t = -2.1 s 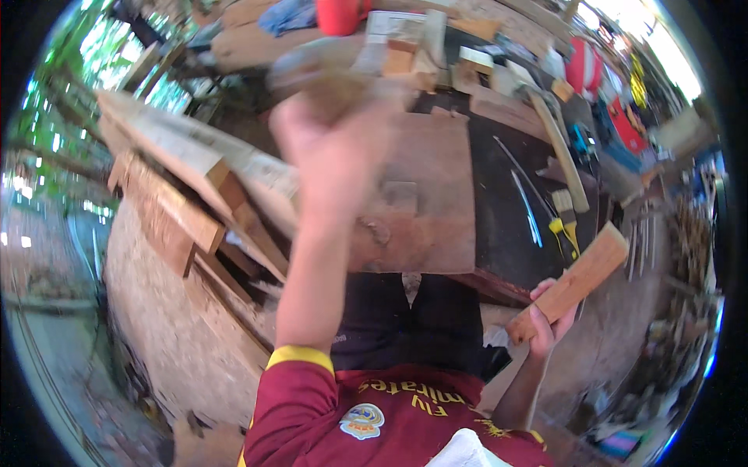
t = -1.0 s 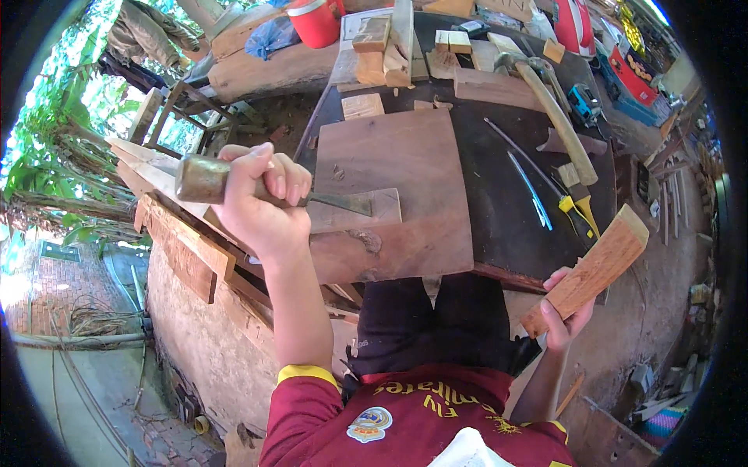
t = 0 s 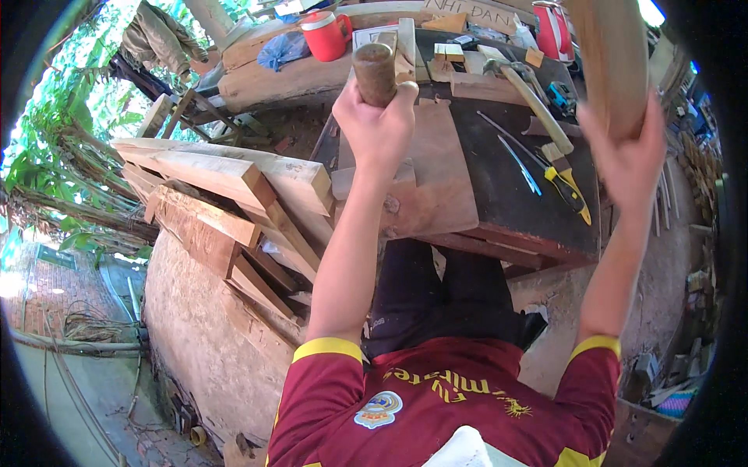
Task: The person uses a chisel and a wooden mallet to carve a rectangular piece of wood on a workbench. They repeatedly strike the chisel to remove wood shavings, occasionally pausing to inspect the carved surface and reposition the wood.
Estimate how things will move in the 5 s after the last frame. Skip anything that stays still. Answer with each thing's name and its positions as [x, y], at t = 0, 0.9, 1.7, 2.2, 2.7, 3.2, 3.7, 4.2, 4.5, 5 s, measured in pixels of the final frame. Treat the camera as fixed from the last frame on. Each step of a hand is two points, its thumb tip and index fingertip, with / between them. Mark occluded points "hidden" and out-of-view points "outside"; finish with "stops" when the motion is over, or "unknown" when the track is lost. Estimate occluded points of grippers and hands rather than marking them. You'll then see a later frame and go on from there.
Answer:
wooden-handled chisel: [376, 82] [428, 71] [467, 103] [477, 111] [486, 116] [492, 122] [485, 123] [486, 127] [480, 138] [220, 86]
long wooden mallet block: [615, 58] [604, 40] [684, 119] [608, 74] [641, 104] [648, 146] [591, 117] [628, 140] [587, 129] [601, 220]
left hand: [402, 85]/[395, 85] [440, 81]/[427, 69] [483, 106]/[463, 95] [497, 115]/[477, 98] [501, 126]/[486, 107] [499, 128]/[488, 116] [494, 131]/[484, 118] [495, 134]/[485, 121] [486, 145]/[481, 131] [285, 77]/[273, 86]
right hand: [587, 108]/[625, 72] [590, 97]/[609, 52] unknown

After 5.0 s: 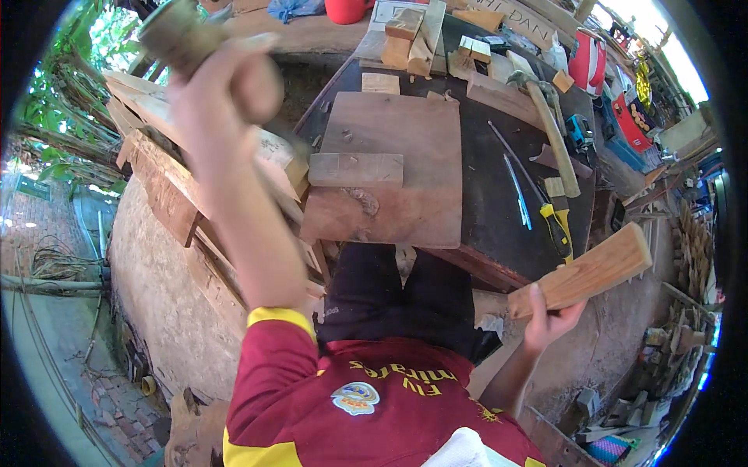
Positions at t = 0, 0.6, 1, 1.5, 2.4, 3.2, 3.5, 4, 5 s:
wooden-handled chisel: [193, 47] [328, 149] [328, 132] [326, 126] [341, 148] [364, 168] [343, 159] [339, 177] [252, 118]
long wooden mallet block: [584, 276] [561, 263] [562, 262] [563, 262] [564, 264] [564, 263] [562, 261] [565, 264] [567, 267]
small rectangular wooden workpiece: [355, 170] [360, 171] [355, 170] [356, 170] [369, 182] [376, 194] [372, 192] [375, 194] [361, 180]
left hand: [276, 44]/[259, 54] [343, 162]/[339, 139] [334, 144]/[343, 122] [342, 139]/[342, 121] [366, 173]/[354, 147] [377, 186]/[390, 169] [380, 183]/[355, 160] [362, 196]/[369, 173] [306, 98]/[282, 108]
right hand: [539, 287]/[579, 272] [518, 295]/[553, 266] [521, 300]/[555, 262] [521, 300]/[553, 263] [523, 300]/[553, 263] [525, 300]/[552, 263] [523, 300]/[551, 261] [524, 299]/[554, 261] [527, 300]/[558, 260]

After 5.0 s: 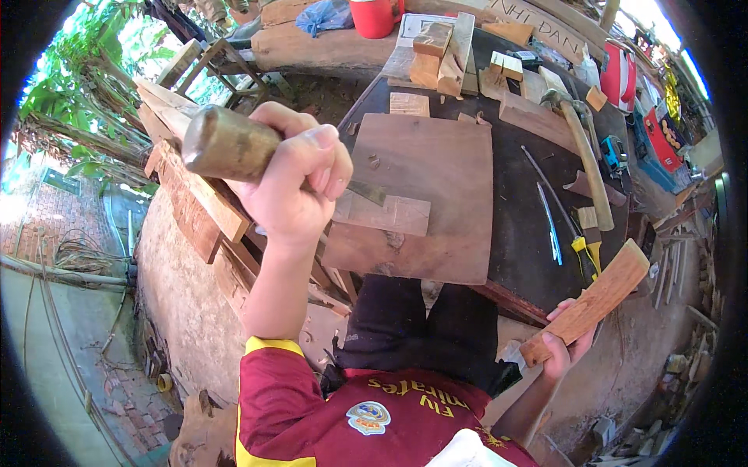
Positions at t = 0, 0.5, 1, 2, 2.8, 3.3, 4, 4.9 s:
wooden-handled chisel: [263, 154] [279, 151] [281, 144] [335, 105] [353, 98] [386, 92] [350, 107] [425, 320]
long wooden mallet block: [594, 304] [594, 304] [594, 302] [634, 223] hidden [420, 20] [561, 171] [479, 178]
left hand: [320, 132]/[295, 143] [309, 128]/[304, 142] [314, 118]/[305, 137] [388, 103]/[373, 114] [390, 101]/[383, 118] [421, 101]/[414, 117] [398, 106]/[379, 117] [432, 340]/[435, 321]
right hand: [550, 337]/[585, 296] [554, 335]/[587, 294] [554, 335]/[588, 293] [594, 271]/[638, 239] unknown

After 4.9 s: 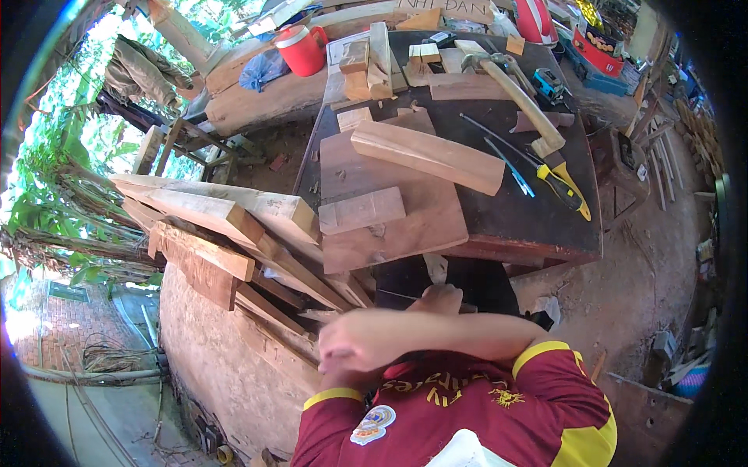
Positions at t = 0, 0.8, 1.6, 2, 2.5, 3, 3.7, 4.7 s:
wooden-handled chisel: [442, 304] [438, 307] [437, 309] [443, 311] [438, 313] [227, 329] [270, 188] [271, 184]
left hand: [455, 319]/[452, 302] [449, 319]/[449, 304] [446, 319]/[446, 310] [449, 320]/[450, 308] [447, 321]/[448, 311] [246, 348]/[238, 342] [261, 160]/[261, 181] [273, 151]/[270, 172]
right hand: [329, 366]/[334, 358] [309, 397]/[319, 388] [322, 375]/[329, 366] [414, 231]/[412, 186] [393, 224]/[389, 177] [467, 184]/[481, 149] stops

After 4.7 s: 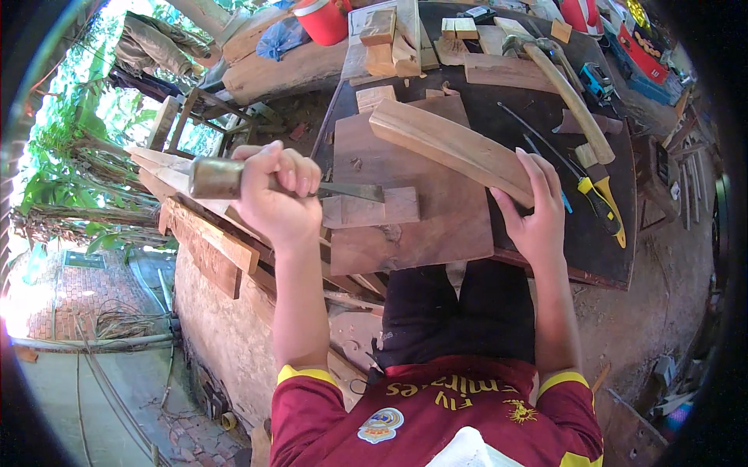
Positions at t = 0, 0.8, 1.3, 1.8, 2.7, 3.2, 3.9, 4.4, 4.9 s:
wooden-handled chisel: [267, 183] [303, 104] [340, 87] [358, 74] [320, 248] [348, 230] [366, 369] [320, 394] [258, 354]
long wooden mallet block: [456, 148] outside outside [610, 116] [620, 212] [603, 208] [601, 200] [605, 198] [596, 200]
small rectangular wooden workpiece: [369, 208] [369, 208] [369, 208] [369, 208] [369, 208] [387, 207] [368, 205] stops
left hand: [269, 144]/[266, 170] [336, 94]/[337, 119] [361, 89]/[358, 107] [393, 83]/[384, 102] [337, 237]/[326, 237] [380, 225]/[357, 199] [422, 362]/[421, 340] [356, 425]/[373, 421] [256, 400]/[285, 382]
right hand: [500, 189]/[522, 152] [500, 29]/outside outside unknown

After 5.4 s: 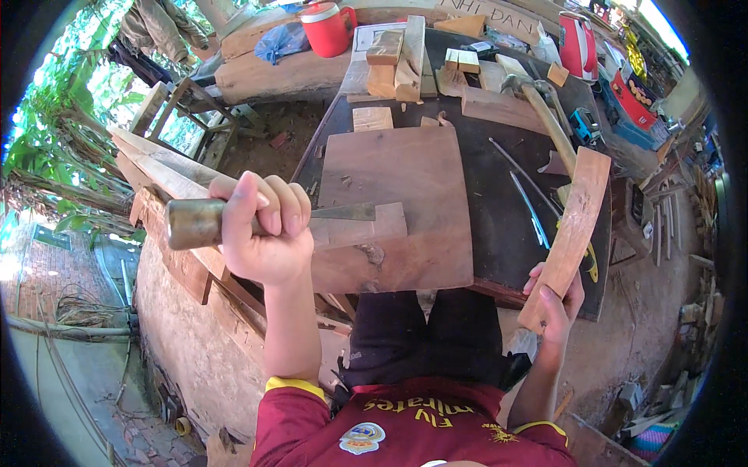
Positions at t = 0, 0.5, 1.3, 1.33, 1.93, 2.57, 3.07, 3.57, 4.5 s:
wooden-handled chisel: [248, 219] [259, 206] [257, 202] [257, 203] [278, 150] [355, 93] [374, 82] [288, 122] [256, 199]
long wooden mallet block: [573, 236] [571, 236] [573, 237] [573, 236] [565, 229] [415, 63] [614, 125] [578, 215] [582, 226]
left hand: [233, 181]/[251, 210] [249, 165]/[257, 196] [246, 162]/[249, 194] [245, 161]/[249, 194] [319, 119]/[312, 143] [388, 88]/[382, 114] [407, 84]/[398, 102] [334, 98]/[324, 129] [249, 160]/[252, 192]
right hand: [546, 288]/[553, 253] [546, 290]/[554, 253] [547, 288]/[554, 252] [547, 288]/[554, 252] [541, 286]/[557, 246] [562, 87]/outside [591, 136]/[601, 28] [543, 288]/[582, 249] [539, 285]/[582, 251]

